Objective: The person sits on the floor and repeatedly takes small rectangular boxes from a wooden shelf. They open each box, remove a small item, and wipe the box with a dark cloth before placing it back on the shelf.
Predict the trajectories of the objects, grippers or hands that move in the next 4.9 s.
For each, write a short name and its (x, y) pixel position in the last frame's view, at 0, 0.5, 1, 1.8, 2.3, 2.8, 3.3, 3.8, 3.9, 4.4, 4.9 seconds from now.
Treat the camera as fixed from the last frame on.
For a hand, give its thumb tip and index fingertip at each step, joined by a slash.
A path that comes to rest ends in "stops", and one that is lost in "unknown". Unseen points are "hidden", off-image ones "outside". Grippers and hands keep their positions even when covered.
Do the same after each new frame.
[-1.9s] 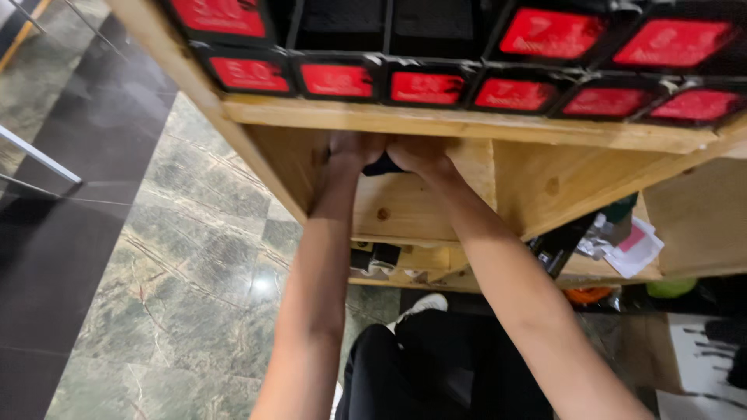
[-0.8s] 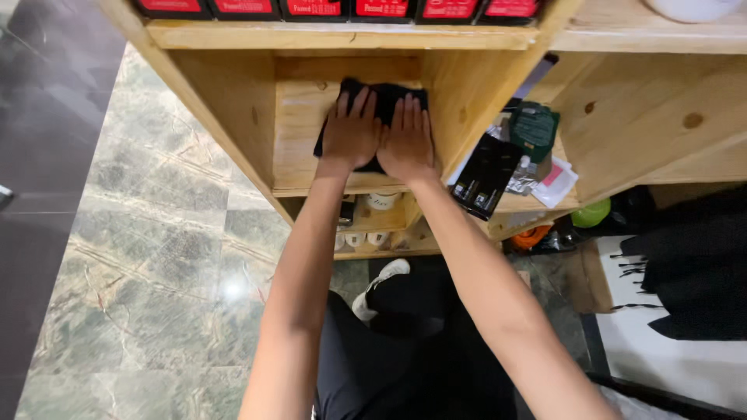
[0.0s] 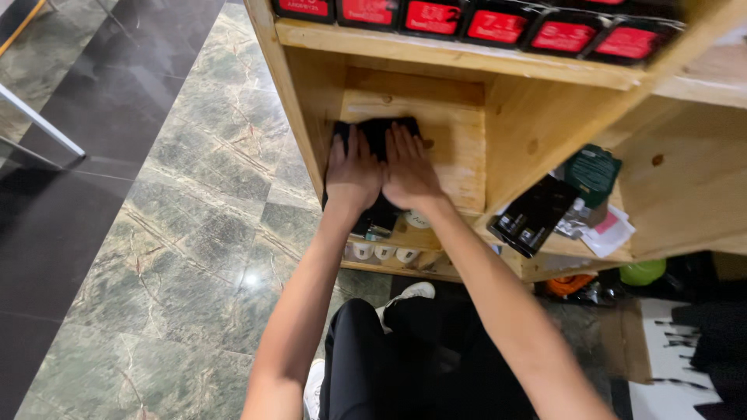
dark cloth: (373, 152) (386, 145) (409, 148) (432, 180) (402, 312) (361, 337) (368, 398) outside stops
black and gold box: (361, 222) (361, 222) (361, 222) (361, 222) (361, 222) (361, 222) (361, 222) (361, 222) (363, 223) (336, 300) outside
left hand: (382, 169)/(364, 138) (399, 102)/(393, 91) (435, 104)/(429, 87) (436, 194)/(433, 177) (387, 330)/(389, 316) (329, 349)/(351, 342) outside/(403, 415) (375, 254)/(341, 217) (373, 244)/(348, 221) (320, 332)/(307, 311) outside
right hand: (382, 169)/(387, 136) (387, 111)/(395, 94) (424, 112)/(444, 100) (430, 199)/(457, 172) (419, 321)/(426, 302) (378, 367)/(354, 358) (397, 385)/(391, 365) (396, 391)/(398, 364) (399, 390)/(399, 364) (391, 389)/(389, 363) (395, 406)/(375, 408)

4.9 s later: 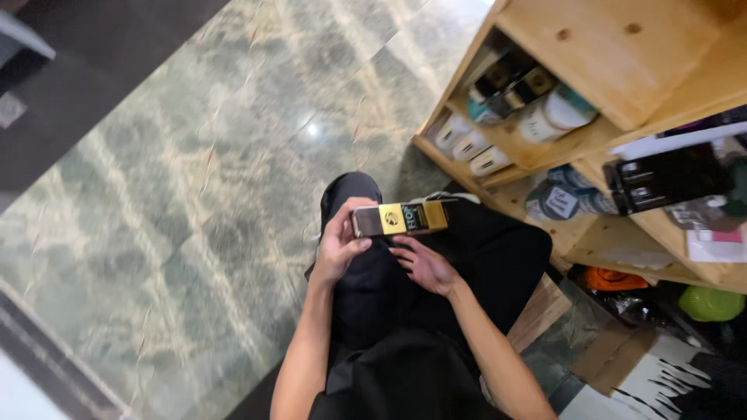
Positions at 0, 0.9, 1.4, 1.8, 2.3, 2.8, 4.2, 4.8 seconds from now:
black and gold box: (399, 218) (396, 249) (357, 232) (363, 206) (341, 218) (350, 221) (376, 196) (378, 201)
left hand: (375, 250)/(374, 213) (343, 245)/(341, 207) (310, 230)/(314, 204) (320, 210)/(323, 185) (325, 178)/(333, 172) (352, 187)/(358, 175) (323, 210)/(332, 189) (336, 215)/(348, 186)
right hand: (414, 250)/(395, 244) (460, 238)/(462, 208) (418, 224)/(412, 206) (434, 213)/(425, 189) (380, 275)/(379, 256) (376, 285)/(376, 266) (457, 208)/(454, 186) (394, 228)/(450, 186)

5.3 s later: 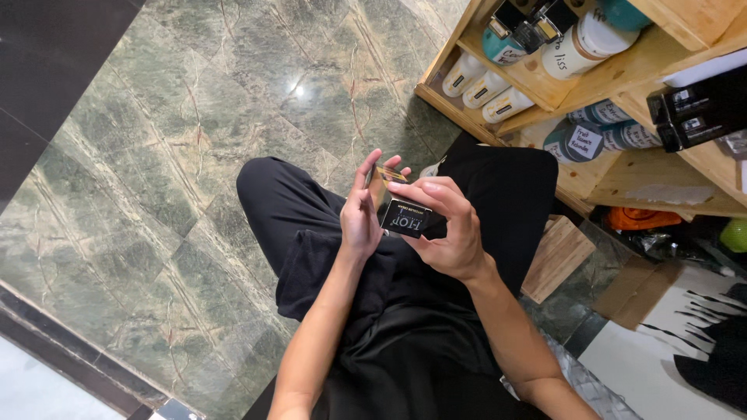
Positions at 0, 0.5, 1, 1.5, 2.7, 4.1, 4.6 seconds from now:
black and gold box: (399, 205) (384, 190) (397, 181) (433, 161) (452, 150) (454, 177) (433, 237)
left hand: (374, 198)/(379, 159) (380, 143)/(382, 164) (383, 143)/(386, 170) (431, 206)/(411, 160) (384, 192)/(393, 183) (391, 187)/(396, 178) (369, 164)/(382, 163)
right hand: (392, 228)/(426, 188) (372, 207)/(395, 180) (379, 204)/(410, 169) (453, 138)/(427, 139) (504, 136)/(506, 116) (486, 189)/(521, 159) (500, 226)/(474, 194)

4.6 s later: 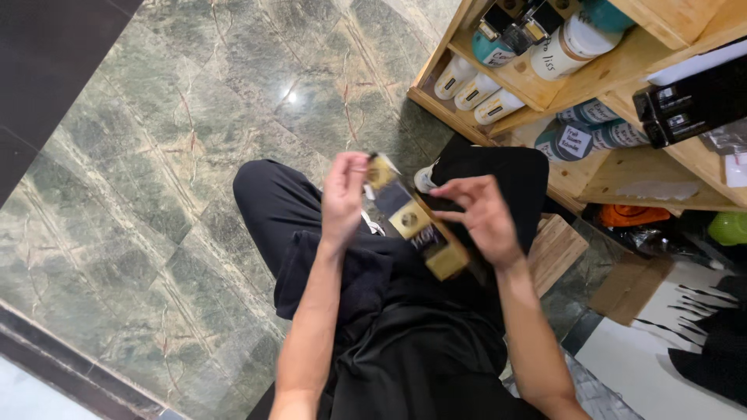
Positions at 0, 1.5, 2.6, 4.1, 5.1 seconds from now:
black and gold box: (426, 237) (424, 233) (422, 200) (428, 225) (434, 224)
gold tube: (381, 173) (396, 157) hidden hidden hidden
left hand: (362, 165)/(374, 165) (375, 116)/(377, 126) (412, 192)/(400, 190) (412, 194)/(429, 184) (423, 207)/(439, 187)
right hand: (492, 223)/(465, 193) (399, 223)/(435, 196) (410, 204)/(445, 190) (404, 216)/(436, 178) (417, 207)/(440, 189)

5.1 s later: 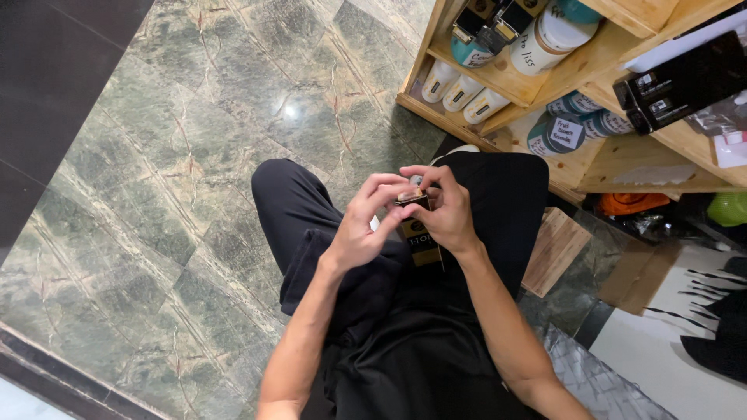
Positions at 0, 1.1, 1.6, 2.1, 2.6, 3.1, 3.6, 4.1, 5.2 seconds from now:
dark cloth: (338, 280) (338, 280) (338, 293) (272, 284) (349, 248) (348, 230) (278, 245) (353, 222) (341, 212)
black and gold box: (419, 230) (525, 217) (467, 193) (396, 189) (374, 181) (396, 195) (388, 206) hidden (369, 169)
left hand: (406, 214)/(419, 193) (380, 264)/(363, 235) (350, 277)/(348, 265) (281, 294)/(295, 296) (370, 245)/(315, 213) (320, 215)/(311, 208) (268, 214)/(268, 206) (383, 245)/(382, 186) (404, 239)/(375, 182)
right hand: (402, 214)/(424, 194) (553, 200)/(528, 184) (483, 166)/(458, 159) (407, 159)/(380, 161) (385, 177)/(355, 180) (402, 170)/(379, 170) (390, 165)/(356, 173) (374, 201)/(358, 168) (389, 179)/(363, 159)

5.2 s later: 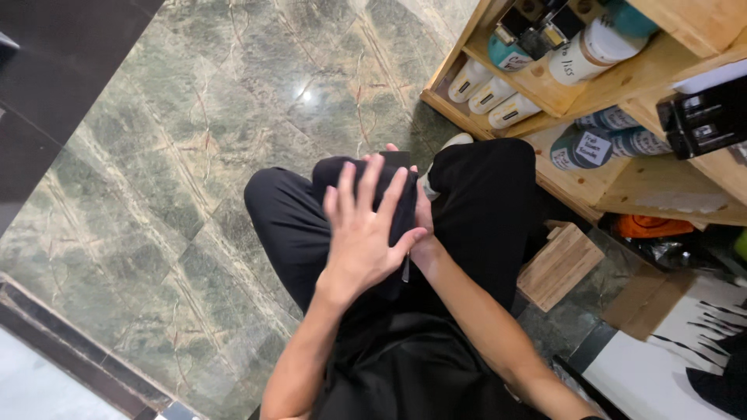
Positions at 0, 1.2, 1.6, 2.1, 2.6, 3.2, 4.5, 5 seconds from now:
dark cloth: (368, 204) (399, 192) (393, 179) (401, 225) (404, 202) (396, 199) (399, 184) (402, 201)
black and gold box: (397, 163) (406, 152) (409, 158) (414, 166) (416, 152) (406, 148) (412, 140) (413, 149)
left hand: (427, 239)/(405, 177) (433, 238)/(429, 193) (416, 197)/(418, 158) (413, 253)/(423, 219) (416, 225)/(427, 189) (406, 226)/(417, 189) (421, 203)/(425, 165) (422, 226)/(428, 190)
right hand: (416, 175)/(391, 152) (423, 163)/(402, 139) (432, 182)/(418, 161) (440, 150)/(418, 124) (438, 151)/(420, 126) (429, 145)/(411, 118) (432, 156)/(412, 128) (436, 151)/(416, 126)

